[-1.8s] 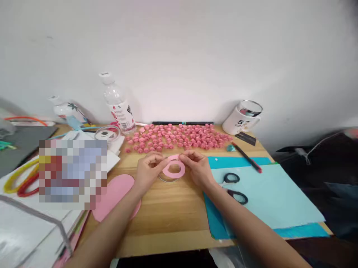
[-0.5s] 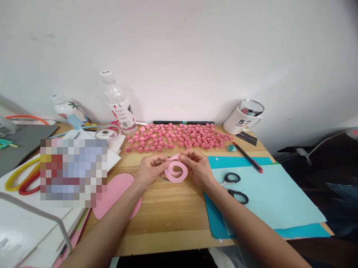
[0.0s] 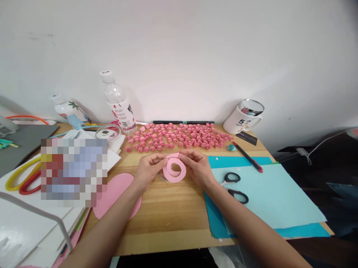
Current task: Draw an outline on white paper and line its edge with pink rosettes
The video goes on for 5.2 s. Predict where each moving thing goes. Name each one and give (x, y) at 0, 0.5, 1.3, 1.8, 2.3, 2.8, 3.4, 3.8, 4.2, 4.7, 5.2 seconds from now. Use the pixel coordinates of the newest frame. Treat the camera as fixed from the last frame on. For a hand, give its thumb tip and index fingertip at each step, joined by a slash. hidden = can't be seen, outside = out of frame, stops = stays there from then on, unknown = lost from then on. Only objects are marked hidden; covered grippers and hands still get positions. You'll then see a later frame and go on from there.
left hand: (171, 160)/(170, 160) (173, 162)/(172, 161) (174, 163)/(173, 163) (173, 162)/(173, 161) (172, 160)/(173, 160) (174, 164)/(175, 162) (174, 165)/(174, 161) (174, 164)/(173, 162) (176, 164)/(174, 166) (174, 163)/(174, 164) (173, 162)/(174, 160)

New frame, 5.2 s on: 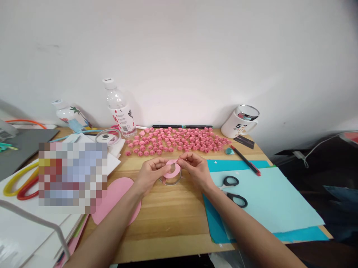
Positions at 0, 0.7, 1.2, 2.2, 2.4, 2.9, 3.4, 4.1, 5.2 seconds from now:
left hand: (173, 166)/(173, 163) (175, 169)/(176, 165) (174, 167)/(174, 167) (176, 170)/(176, 166) (175, 169)/(176, 164) (176, 171)/(176, 168) (176, 170)/(176, 166) (177, 172)/(176, 170) (177, 172)/(174, 173)
right hand: (178, 161)/(180, 160) (178, 162)/(182, 159) (179, 161)/(182, 159) (179, 161)/(180, 160) (179, 160)/(177, 157) (177, 164)/(181, 161) (178, 161)/(178, 160) (175, 169)/(179, 166) (169, 176)/(178, 174)

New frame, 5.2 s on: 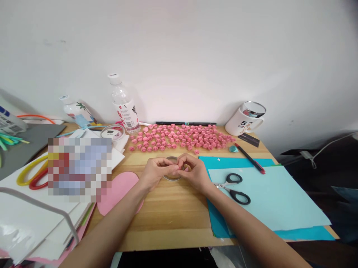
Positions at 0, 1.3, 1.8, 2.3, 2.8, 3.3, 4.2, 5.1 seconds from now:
pink paper spiral rosette: (179, 169) (175, 162) (173, 163) (172, 160) (174, 159) (177, 161) (173, 160) (172, 159)
left hand: (180, 167)/(176, 168) (173, 159)/(171, 158) (173, 159)/(171, 159) (171, 157)/(169, 157) (175, 161)/(173, 160) (178, 163)/(175, 160) (174, 158)/(172, 158) (173, 157)/(171, 157)

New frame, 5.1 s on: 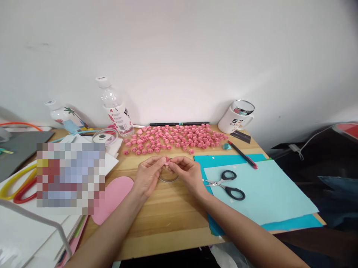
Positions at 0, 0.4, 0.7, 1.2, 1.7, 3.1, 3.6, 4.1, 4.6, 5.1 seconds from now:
left hand: (168, 159)/(166, 159) (169, 160)/(167, 158) (169, 160)/(168, 158) (169, 160)/(167, 157) (174, 163)/(172, 159) (175, 167)/(174, 160) (173, 164)/(172, 158) (173, 165)/(175, 160) (175, 165)/(174, 159) (174, 166)/(175, 162)

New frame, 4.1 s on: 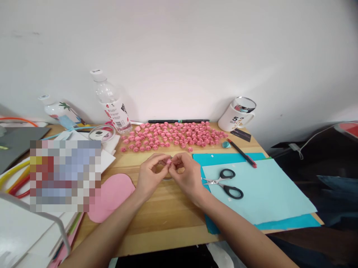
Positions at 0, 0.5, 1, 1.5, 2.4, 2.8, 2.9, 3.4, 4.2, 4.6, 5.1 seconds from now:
left hand: (171, 163)/(172, 158) (172, 163)/(171, 157) (171, 164)/(172, 160) (168, 160)/(165, 152) (170, 162)/(170, 158) (172, 164)/(169, 153) (173, 165)/(170, 154) (173, 164)/(172, 159) (172, 163)/(171, 158) (172, 163)/(172, 161) (167, 159)/(166, 156)

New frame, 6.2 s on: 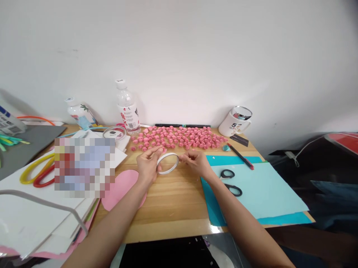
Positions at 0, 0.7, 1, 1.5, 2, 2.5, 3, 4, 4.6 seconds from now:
pink paper spiral rosette: (164, 150) (168, 152) (165, 151) (172, 156) (151, 147) (154, 148) (151, 148) stops
thin white tape roll: (168, 163) (174, 158) (170, 167) (178, 169) (164, 161) (163, 161) stops
black-handled scissors: (227, 182) (227, 182) (227, 182) (227, 182) (227, 182) (227, 182) (227, 182) (187, 172) (178, 169)
left hand: (164, 149)/(163, 147) (170, 152)/(169, 149) (165, 149)/(163, 147) (173, 155)/(172, 154) (151, 146)/(150, 144) (153, 148)/(153, 146) (152, 148)/(151, 146) stops
right hand: (179, 155)/(183, 162) (174, 160)/(175, 162) (174, 165)/(172, 158) (174, 160)/(171, 161) (176, 160)/(177, 158) (177, 164)/(171, 162) (233, 174)/(221, 166) (187, 182)/(182, 165) (172, 175)/(172, 170)

